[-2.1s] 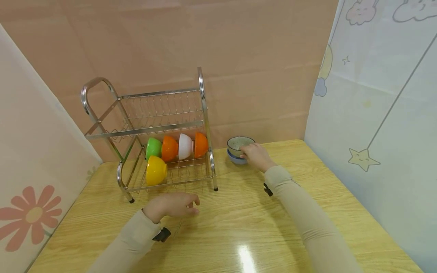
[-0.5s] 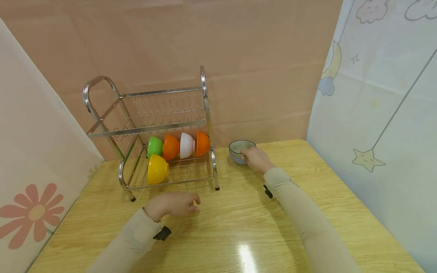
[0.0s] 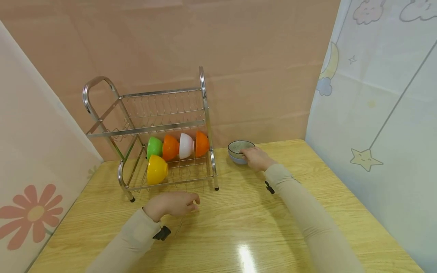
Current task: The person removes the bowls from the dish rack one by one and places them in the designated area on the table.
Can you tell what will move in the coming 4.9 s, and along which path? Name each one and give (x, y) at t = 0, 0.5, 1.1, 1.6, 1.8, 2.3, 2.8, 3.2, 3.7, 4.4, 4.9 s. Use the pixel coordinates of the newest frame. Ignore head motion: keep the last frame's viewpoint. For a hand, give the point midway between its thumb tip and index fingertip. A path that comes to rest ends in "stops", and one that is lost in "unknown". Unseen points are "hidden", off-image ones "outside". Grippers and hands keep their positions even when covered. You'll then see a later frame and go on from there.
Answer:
left hand: (201, 210) (202, 211) (203, 212) (204, 213) (203, 213) (204, 213) (204, 213) (205, 213) (205, 214) (172, 164) (148, 163)
right hand: (244, 157) (246, 157) (246, 158) (246, 159) (246, 160) (245, 155) (238, 172) (236, 188) (240, 196) stops

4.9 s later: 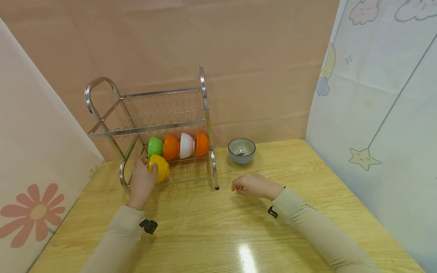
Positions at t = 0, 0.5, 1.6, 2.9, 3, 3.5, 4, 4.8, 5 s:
yellow bowl: (158, 168) (159, 167) (158, 168) (194, 158) (195, 158) (207, 164) (218, 176) stops
left hand: (150, 162) (155, 165) (155, 164) (196, 169) (201, 173) (213, 185) (218, 195) stops

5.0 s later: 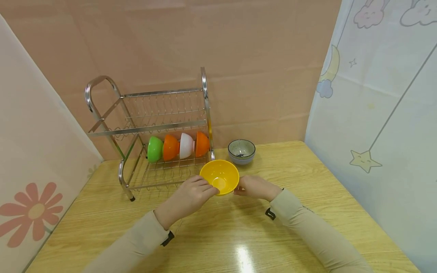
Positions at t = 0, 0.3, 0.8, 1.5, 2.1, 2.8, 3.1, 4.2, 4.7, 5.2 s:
left hand: (219, 197) (219, 197) (219, 197) (218, 196) (219, 196) (220, 197) (220, 197) (208, 182) (202, 197) (200, 213)
right hand: (238, 195) (239, 185) (234, 166) (224, 191) (227, 196) (230, 195) (231, 195) (233, 194) stops

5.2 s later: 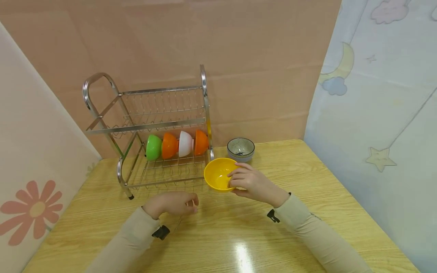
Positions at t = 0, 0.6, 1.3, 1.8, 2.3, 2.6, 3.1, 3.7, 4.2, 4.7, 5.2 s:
yellow bowl: (222, 174) (232, 165) (239, 174) stops
right hand: (234, 192) (243, 182) (247, 187) (245, 187) (244, 188) (243, 190) (244, 194) (243, 196) (244, 196) (243, 196) (241, 190)

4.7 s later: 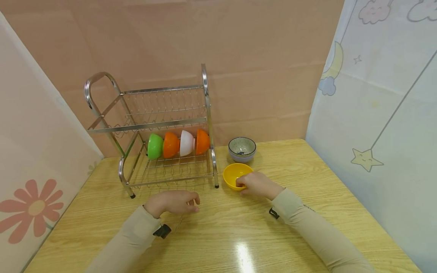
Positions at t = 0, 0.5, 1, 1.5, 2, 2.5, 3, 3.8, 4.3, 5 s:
left hand: (201, 212) (202, 212) (202, 212) (203, 200) (198, 151) (197, 140) (203, 140) (204, 142) (203, 141) (201, 136)
right hand: (244, 195) (242, 190) (245, 180) (244, 182) (246, 186) (248, 187) stops

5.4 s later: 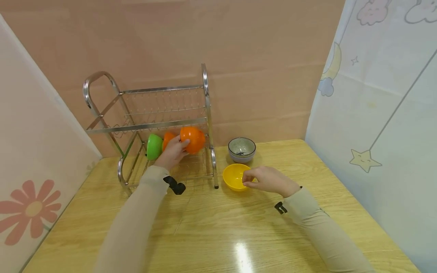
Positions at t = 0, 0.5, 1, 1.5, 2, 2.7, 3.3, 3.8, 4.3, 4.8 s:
orange bowl: (193, 140) (189, 146) (193, 152) (212, 162) (224, 180) stops
left hand: (193, 136) (188, 143) (193, 157) (207, 181) (217, 198) (216, 200) (218, 201) (219, 200) (218, 197) (216, 198)
right hand: (248, 187) (246, 187) (245, 188) (245, 188) (245, 189) (245, 190) (245, 177) (234, 188) (228, 199) (230, 204)

